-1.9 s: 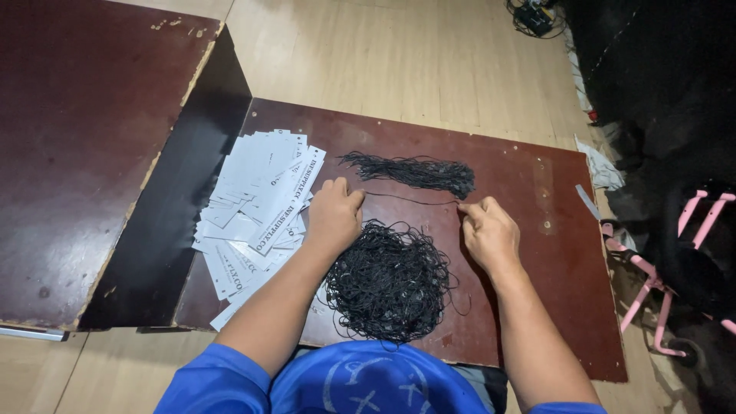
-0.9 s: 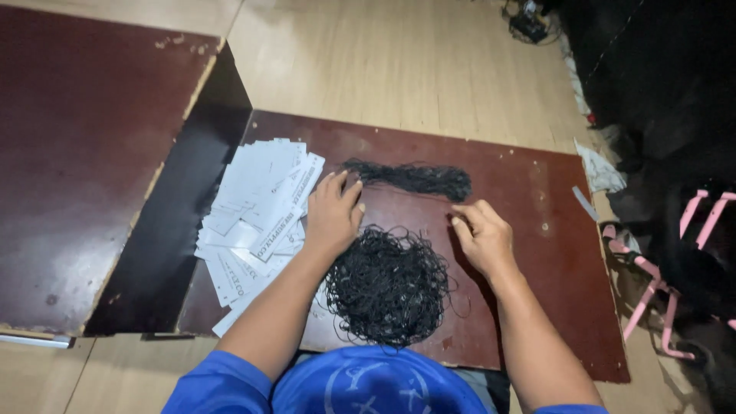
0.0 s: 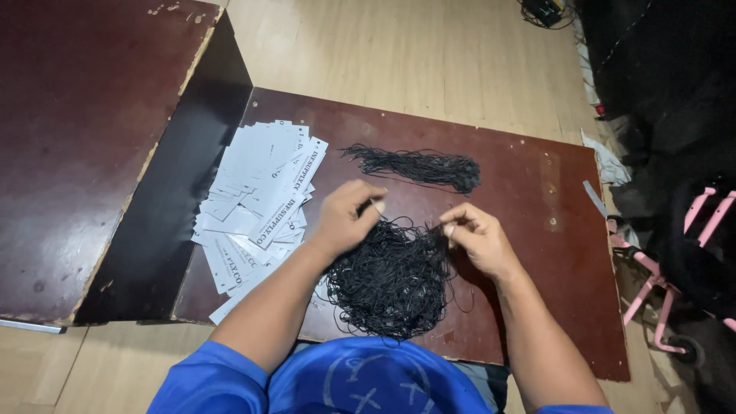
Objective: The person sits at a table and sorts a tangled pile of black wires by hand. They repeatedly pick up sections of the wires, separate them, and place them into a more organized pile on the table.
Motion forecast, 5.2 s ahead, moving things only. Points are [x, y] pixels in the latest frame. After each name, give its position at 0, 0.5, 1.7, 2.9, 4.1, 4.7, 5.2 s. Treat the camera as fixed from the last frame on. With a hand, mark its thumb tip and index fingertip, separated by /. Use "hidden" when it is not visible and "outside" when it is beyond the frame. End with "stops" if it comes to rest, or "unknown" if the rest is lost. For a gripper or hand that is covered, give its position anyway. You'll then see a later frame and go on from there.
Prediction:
thin black wire: hidden hidden [432, 233] [441, 227] [416, 197] [416, 190] [416, 181]
left hand: [383, 206]/[388, 198] [382, 212]/[387, 206] [430, 253]/[432, 213] [420, 229]/[416, 204] [367, 189]/[359, 183] [369, 194]/[361, 196] [377, 194]/[366, 174]
right hand: [447, 230]/[442, 218] [405, 228]/[398, 220] [435, 240]/[434, 236] [460, 218]/[457, 209] [471, 204]/[467, 195] [465, 215]/[463, 205] [464, 213]/[465, 197]

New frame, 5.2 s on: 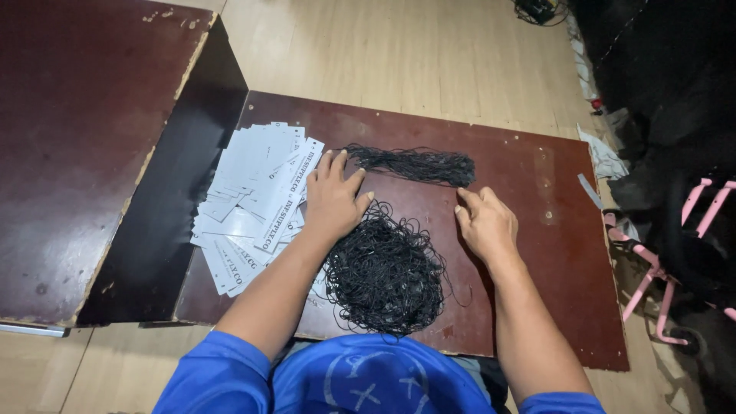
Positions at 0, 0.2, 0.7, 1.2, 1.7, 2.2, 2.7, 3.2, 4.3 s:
thin black wire: hidden hidden hidden hidden [438, 230] [437, 230] [442, 231] [439, 218] [409, 193]
left hand: [371, 193]/[361, 174] [368, 190]/[362, 171] [359, 187]/[358, 175] [362, 189]/[364, 180] [361, 189]/[364, 183] [444, 246]/[447, 198] [434, 225]/[433, 184] [410, 225]/[414, 228] [339, 183]/[344, 178]
right hand: [458, 210]/[460, 194] [459, 209]/[457, 194] [432, 246]/[427, 241] [435, 257]/[435, 249] [445, 224]/[444, 216] [441, 226]/[436, 215] [456, 222]/[453, 214] [472, 213]/[466, 208] [477, 207]/[470, 197]

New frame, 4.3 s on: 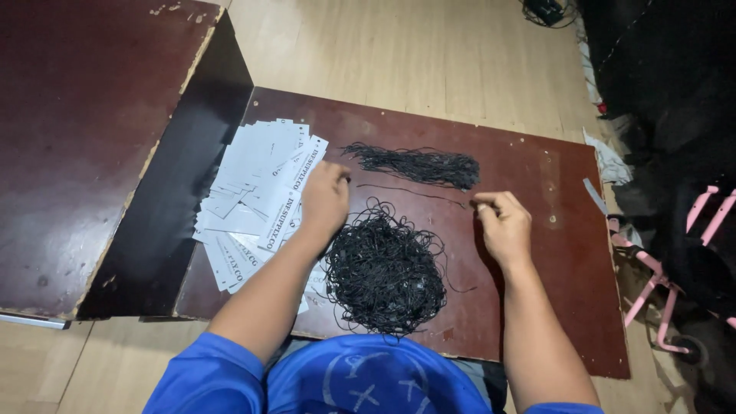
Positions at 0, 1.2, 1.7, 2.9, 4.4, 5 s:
thin black wire: hidden hidden hidden hidden [405, 221] [407, 243]
left hand: [343, 181]/[348, 176] [355, 181]/[355, 159] [349, 141]/[365, 136] [318, 238]/[306, 207] [385, 222]/[388, 221] [402, 247]/[419, 216]
right hand: [481, 208]/[474, 198] [446, 217]/[440, 206] [404, 237]/[401, 231] [404, 235]/[396, 227] [422, 222]/[415, 216] [402, 250]/[399, 240]

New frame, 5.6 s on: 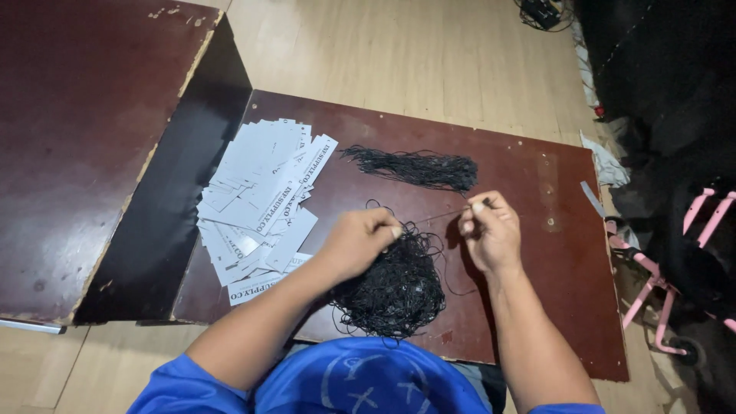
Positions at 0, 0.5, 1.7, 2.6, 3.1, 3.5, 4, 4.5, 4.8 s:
thin black wire: [435, 216] [414, 195] [409, 189] [415, 186] [413, 185] hidden hidden hidden hidden
thin black wire: hidden hidden hidden hidden hidden hidden [417, 242] [427, 235] [436, 238]
left hand: [397, 230]/[399, 230] [367, 193]/[358, 191] [351, 184]/[352, 180] [368, 192]/[366, 178] [371, 194]/[366, 174] [348, 176]/[346, 164] [414, 238]/[427, 226] [409, 263]/[407, 268] [433, 263]/[435, 228]
right hand: [473, 203]/[473, 202] [465, 206]/[464, 205] [465, 215]/[462, 203] [462, 217]/[465, 205] [461, 216]/[461, 200] [387, 286]/[390, 281] [413, 250]/[408, 251] [448, 228]/[443, 228] [445, 237]/[446, 232]

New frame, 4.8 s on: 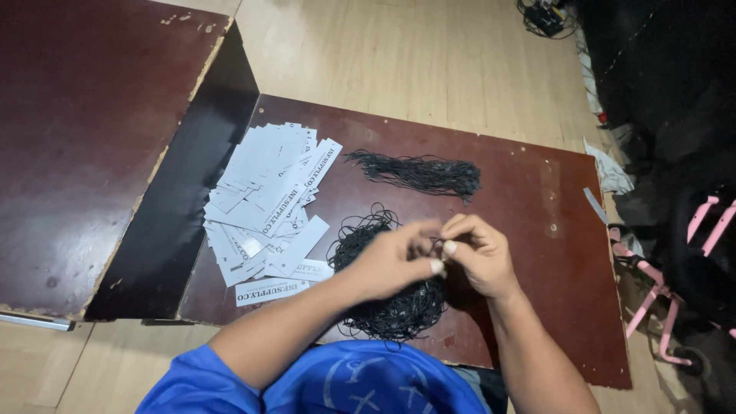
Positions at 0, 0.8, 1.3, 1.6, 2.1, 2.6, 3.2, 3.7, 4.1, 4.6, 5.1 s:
thin black wire: [438, 241] [411, 200] [410, 202] [396, 197] [394, 197] [411, 199] [418, 192] [415, 191] hidden hidden hidden
left hand: [435, 267]/[437, 232] [368, 196]/[359, 192] [357, 201]/[352, 207] [355, 202]/[352, 207] [355, 200]/[356, 203] [360, 202]/[365, 193] [378, 206]/[372, 186] [375, 205]/[373, 182] [363, 193]/[372, 175] [382, 209]/[390, 208] [392, 224]/[405, 219]
right hand: [447, 241]/[448, 236] [471, 210]/[464, 200] [462, 225]/[458, 217] [469, 222]/[469, 216] [414, 230]/[416, 206] [452, 228]/[458, 211] [456, 225]/[467, 206] [453, 224]/[455, 207] [406, 249]/[406, 248] [403, 291]/[410, 284] [399, 304]/[408, 293]

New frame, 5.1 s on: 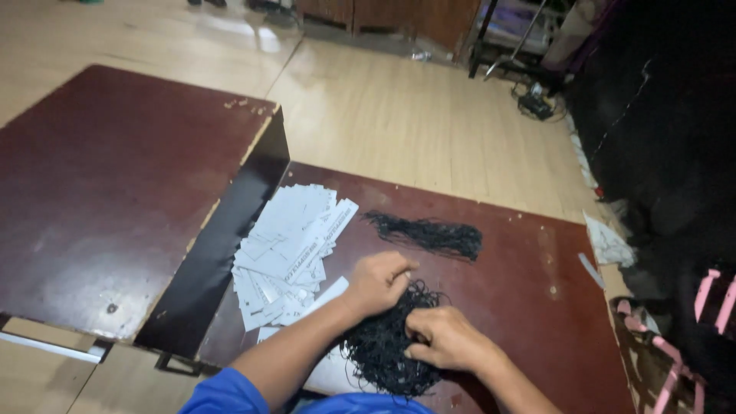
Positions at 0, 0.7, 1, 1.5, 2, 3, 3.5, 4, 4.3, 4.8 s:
thin black wire: hidden [427, 308] [449, 298] [463, 279] [429, 256] [422, 256] [427, 263] [429, 254] stops
left hand: [405, 273]/[416, 269] [435, 329]/[444, 301] [434, 314]/[433, 290] [430, 302]/[433, 304] [386, 250]/[380, 249] [372, 256]/[371, 257] [377, 257]/[377, 257] [381, 256]/[382, 243] [390, 257]/[383, 239] [392, 259]/[383, 237]
right hand: [409, 352]/[418, 340] [430, 311]/[437, 315] [462, 299]/[466, 300] [500, 259]/[502, 255] [478, 272]/[479, 266] [472, 282]/[466, 273] [474, 281]/[474, 275] [477, 278]/[479, 272] [475, 277]/[478, 270] [473, 274]/[477, 265]

